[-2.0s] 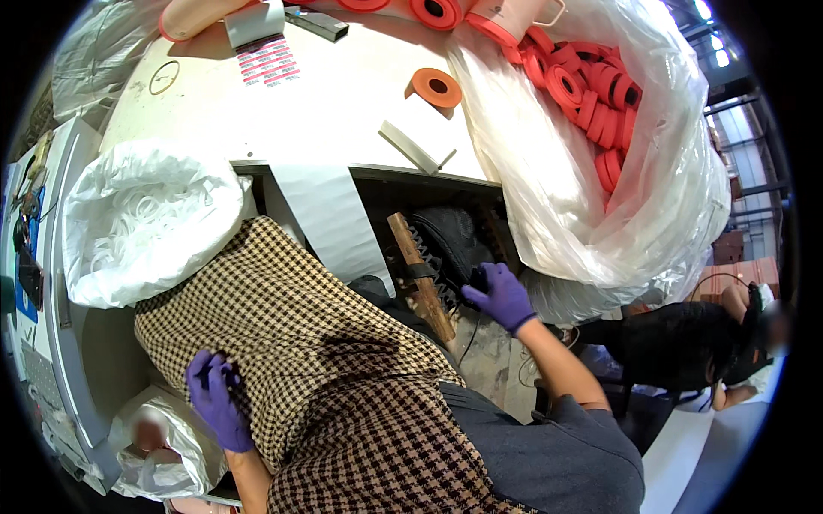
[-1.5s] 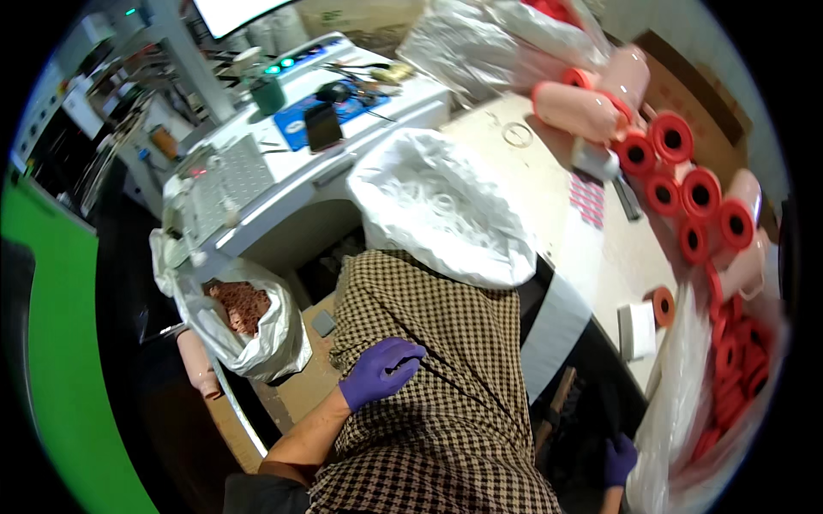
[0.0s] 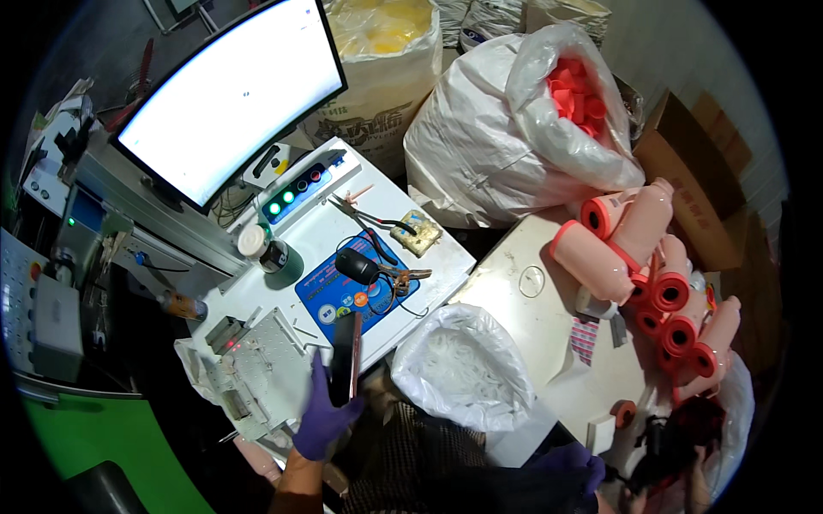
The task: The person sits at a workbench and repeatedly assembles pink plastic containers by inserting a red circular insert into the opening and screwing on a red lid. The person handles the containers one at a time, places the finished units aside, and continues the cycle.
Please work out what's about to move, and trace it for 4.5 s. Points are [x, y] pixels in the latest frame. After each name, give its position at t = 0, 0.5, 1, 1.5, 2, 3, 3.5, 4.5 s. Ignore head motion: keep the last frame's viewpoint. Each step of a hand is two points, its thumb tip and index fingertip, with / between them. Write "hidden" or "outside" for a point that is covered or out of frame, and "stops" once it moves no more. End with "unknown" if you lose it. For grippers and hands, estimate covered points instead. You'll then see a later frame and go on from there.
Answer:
black smartphone: [345, 357] outside outside hidden hidden hidden hidden hidden
green bottle with white cap: [273, 257] [273, 257] [273, 257] [273, 257] [271, 253] outside hidden hidden
black sling bag: [534, 490] outside hidden hidden hidden hidden hidden hidden
left hand: [368, 399]/[324, 347] outside/[637, 475] outside [272, 265]/[263, 256] [276, 241]/[267, 236] outside unknown
right hand: [569, 486]/[569, 473] outside/[651, 491] unknown

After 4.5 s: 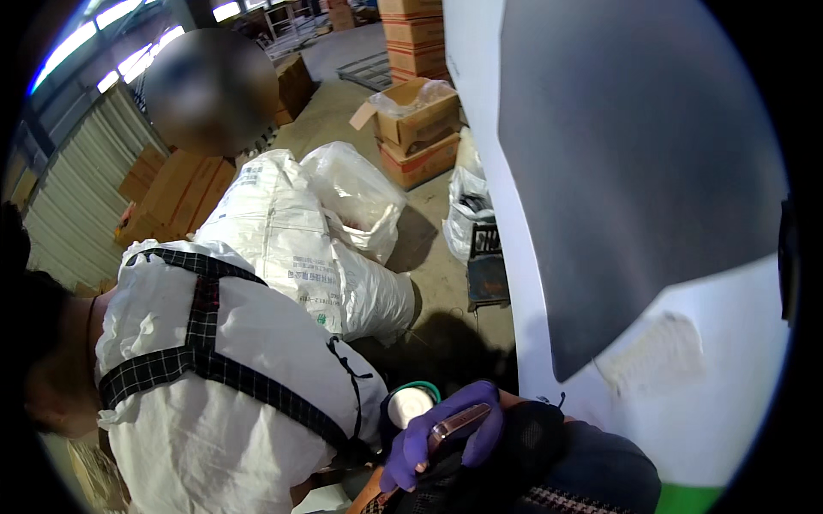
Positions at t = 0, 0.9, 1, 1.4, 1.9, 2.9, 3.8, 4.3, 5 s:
black smartphone: [457, 427] [408, 140] [409, 132] [385, 96] [358, 74] [309, 56] [301, 39] [291, 38] [276, 44]
green bottle with white cap: [413, 405] [337, 185] [338, 171] [338, 107] [320, 94] [281, 72] [277, 60] [265, 67] [254, 72]
black sling bag: [508, 450] [426, 141] [424, 134] [394, 95] [370, 66] hidden [301, 41] [294, 38] [281, 41]
left hand: [453, 434]/[426, 398] [360, 212]/[338, 206] [361, 199]/[340, 192] [356, 132]/[339, 131] [333, 115]/[317, 122] [290, 82]/[280, 85] [283, 66]/[275, 69] [269, 71]/[262, 74] [262, 77]/[262, 81]
right hand: [482, 464]/[426, 472] [432, 135]/[410, 128] [433, 130]/[412, 122] [402, 87]/[385, 84] [368, 70]/[351, 68] [310, 52]/[305, 53] [305, 33]/[304, 36] [295, 33]/[291, 35] [276, 40]/[271, 46]

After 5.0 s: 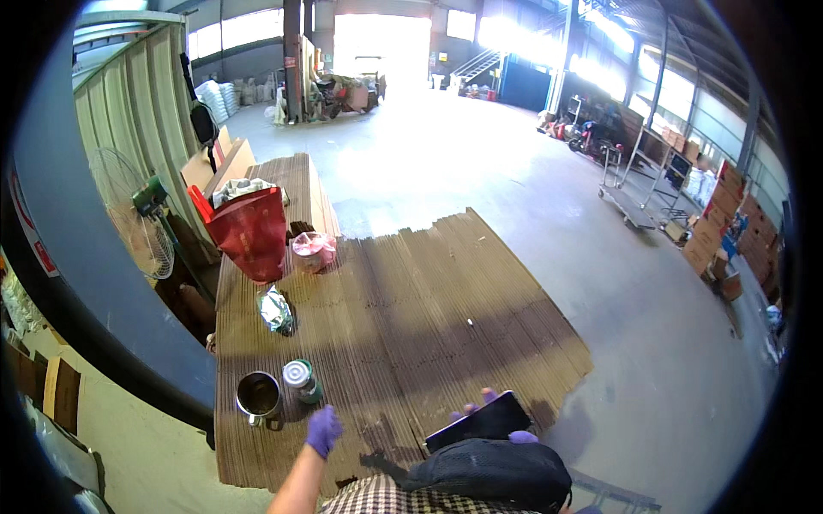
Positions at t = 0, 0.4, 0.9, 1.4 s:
black smartphone: [478, 423] [429, 414] [287, 478] [273, 476]
black sling bag: [489, 472] [466, 444] [437, 409] [420, 400]
left hand: [326, 403]/[329, 401] [409, 444]/[405, 426] [292, 489]/[287, 486] outside
right hand: [501, 422]/[469, 384] [455, 411]/[417, 393] [426, 419]/[401, 405] [415, 370]/[406, 373]

